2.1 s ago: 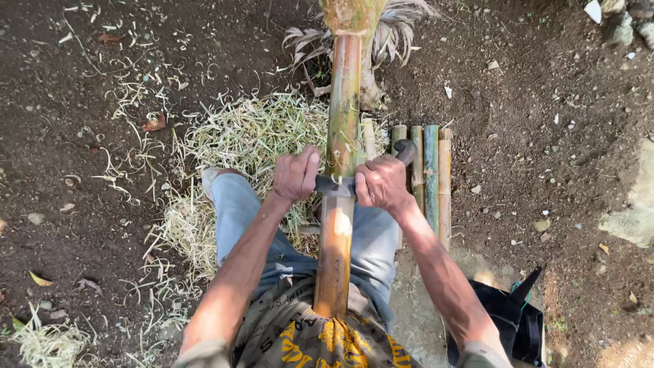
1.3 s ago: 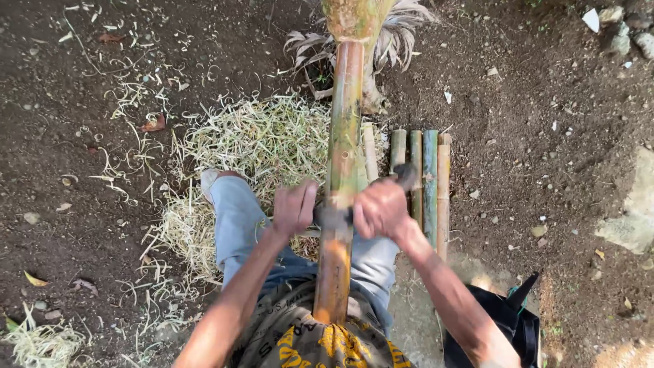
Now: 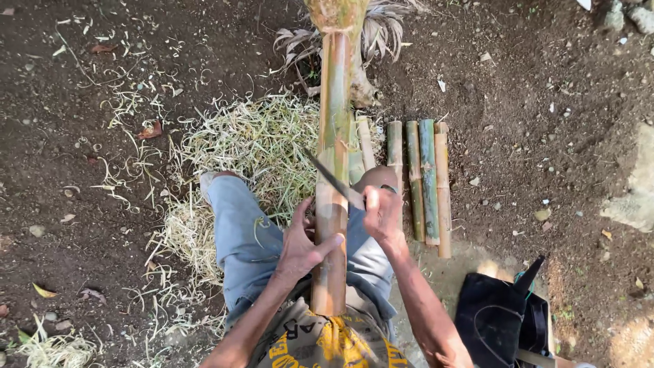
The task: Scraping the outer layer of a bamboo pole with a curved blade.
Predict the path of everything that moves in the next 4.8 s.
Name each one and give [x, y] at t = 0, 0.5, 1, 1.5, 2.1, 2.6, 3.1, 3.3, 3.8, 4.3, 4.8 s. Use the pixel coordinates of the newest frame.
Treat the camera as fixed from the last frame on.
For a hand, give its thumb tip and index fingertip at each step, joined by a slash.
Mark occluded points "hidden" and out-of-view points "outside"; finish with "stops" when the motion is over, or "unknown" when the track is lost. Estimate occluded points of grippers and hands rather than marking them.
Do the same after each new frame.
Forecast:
curved blade with dark handle: [349, 193] [341, 243] [340, 213] [340, 214] [342, 232] [343, 213] [344, 225] [342, 170] [343, 215] [344, 197] [344, 215]
left hand: [340, 239]/[309, 198] [316, 216]/[314, 210] [309, 186]/[311, 190] [310, 187]/[310, 189] [312, 204]/[307, 209] [313, 185]/[310, 186] [315, 190]/[310, 194] [312, 140]/[307, 148] [313, 183]/[308, 187] [316, 163]/[311, 168] [314, 182]/[310, 187]
right hand: [374, 190]/[370, 199] [351, 229]/[360, 232] [353, 202]/[361, 202] [351, 200]/[359, 202] [351, 220]/[362, 223] [355, 204]/[362, 208] [356, 207]/[363, 210] [353, 165]/[360, 170] [357, 205]/[358, 202] [357, 188]/[361, 190] [355, 208]/[360, 209]

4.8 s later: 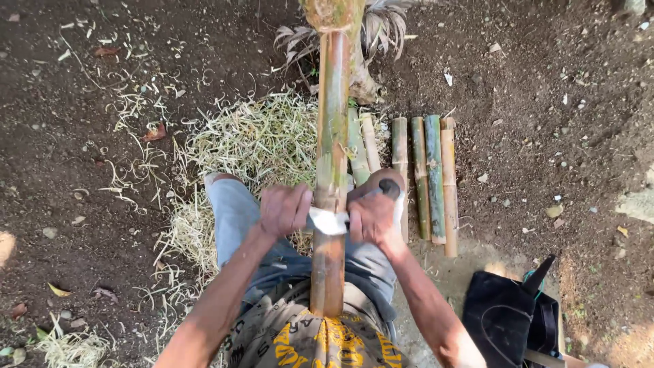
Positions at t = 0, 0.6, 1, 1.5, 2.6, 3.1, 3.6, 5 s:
curved blade with dark handle: [339, 222] [338, 202] [340, 236] [342, 241] [343, 193] [343, 185] [344, 190] [342, 166]
left hand: [308, 189]/[304, 194] [311, 172]/[303, 179] [315, 205]/[314, 201] [315, 210]/[312, 207] [323, 154]/[315, 156] [326, 148]/[316, 151] [315, 158]/[313, 165] [317, 136]/[313, 149]
right hand: [351, 214]/[357, 215] [350, 197]/[353, 198] [350, 226]/[354, 227] [353, 230]/[357, 230] [357, 179]/[357, 186] [357, 170]/[357, 177] [359, 178]/[364, 185] [355, 153]/[362, 161]

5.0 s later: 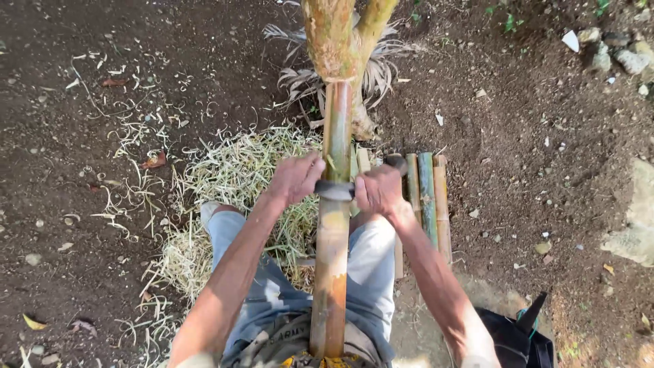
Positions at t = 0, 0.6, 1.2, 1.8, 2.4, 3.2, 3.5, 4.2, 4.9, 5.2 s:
curved blade with dark handle: [344, 191] [344, 181] [350, 167] [344, 189] [346, 203] [349, 201] [357, 163] [361, 117] [362, 151] [360, 128]
left hand: [321, 162]/[316, 173] [318, 140]/[318, 145] [330, 129]/[325, 129] [317, 151]/[317, 149] [322, 166]/[318, 176] [318, 170]/[316, 169] [333, 131]/[328, 140] [334, 114]/[332, 110] [333, 147]/[329, 148] [331, 128]/[329, 131]
right hand: [357, 179]/[363, 187] [359, 172]/[363, 179] [363, 158]/[368, 165] [358, 178]/[362, 189] [360, 195]/[363, 202] [362, 192]/[368, 198] [372, 155]/[374, 164] [361, 124]/[379, 130] [357, 158]/[377, 163] [357, 133]/[378, 138]

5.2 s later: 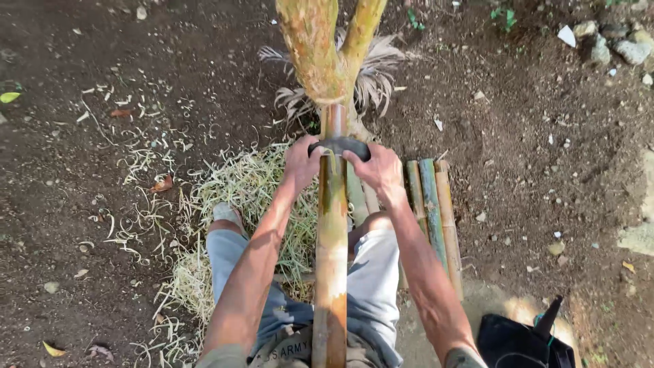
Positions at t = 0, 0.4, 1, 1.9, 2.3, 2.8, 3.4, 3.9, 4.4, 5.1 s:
curved blade with dark handle: [348, 147] [349, 153] [353, 181] [352, 153] [352, 200] [349, 216] [347, 136] [344, 174] [339, 193] [344, 141]
left hand: [319, 149]/[319, 152] [320, 154]/[317, 155] [327, 183]/[323, 181] [322, 153]/[324, 150] [320, 199]/[317, 196] [317, 220]/[318, 211] [319, 137]/[318, 132] [318, 171]/[313, 172] [309, 201]/[306, 202] [319, 143]/[315, 142]
right hand: [345, 152]/[368, 155] [345, 160]/[365, 163] [350, 190]/[367, 192] [348, 160]/[362, 149] [347, 207]/[363, 194] [347, 223]/[361, 213] [339, 143]/[363, 142] [339, 181]/[360, 177] [331, 203]/[348, 196] [338, 148]/[360, 146]

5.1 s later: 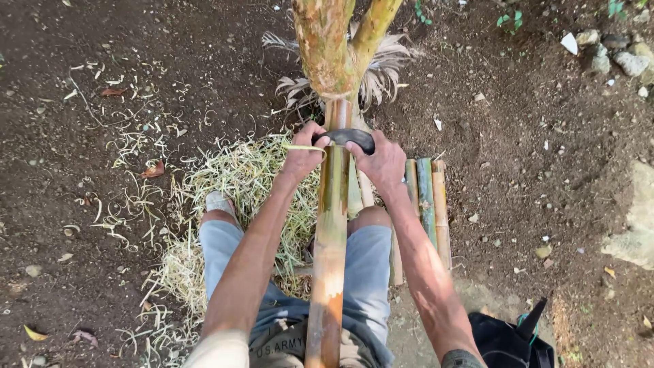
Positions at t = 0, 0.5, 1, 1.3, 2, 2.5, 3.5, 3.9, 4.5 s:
curved blade with dark handle: [354, 138] [349, 225] [365, 236] [381, 221] [382, 188] [361, 151] [363, 139] [363, 175] [361, 176]
long, partly scraped bamboo pole: [330, 235] [330, 235] [330, 236] [334, 225] [341, 236] [345, 230] stops
left hand: [328, 139]/[323, 138] [315, 234]/[307, 234] [333, 246]/[336, 231] [350, 239]/[332, 214] [337, 239]/[312, 211] [337, 141]/[336, 136] [340, 132]/[335, 124] [340, 172]/[335, 164] [327, 176]/[325, 171]
right hand: [348, 145]/[370, 144] [341, 230]/[360, 223] [365, 246]/[377, 250] [382, 233]/[385, 245] [385, 197]/[385, 212] [355, 153]/[369, 157] [353, 141]/[366, 132] [355, 179]/[371, 167] [354, 182]/[364, 167]

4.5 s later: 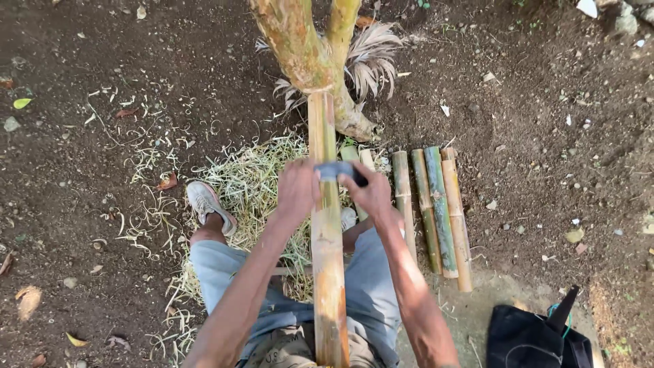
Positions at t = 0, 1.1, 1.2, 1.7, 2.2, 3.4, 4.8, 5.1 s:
curved blade with dark handle: [348, 171] [349, 185] [349, 205] [342, 136] [343, 127] [347, 195] [344, 228] [338, 180]
left hand: [313, 174]/[312, 168] [319, 185]/[319, 175] [319, 209]/[317, 198] [310, 138]/[313, 141] [313, 128]/[312, 124] [313, 199]/[312, 190] [310, 236]/[307, 226] [306, 186]/[308, 186]
right hand: [340, 177]/[351, 160] [343, 190]/[360, 176] [344, 211]/[359, 196] [334, 143]/[348, 128] [335, 134]/[350, 124] [337, 201]/[353, 185] [338, 237]/[347, 220] [331, 187]/[345, 169]

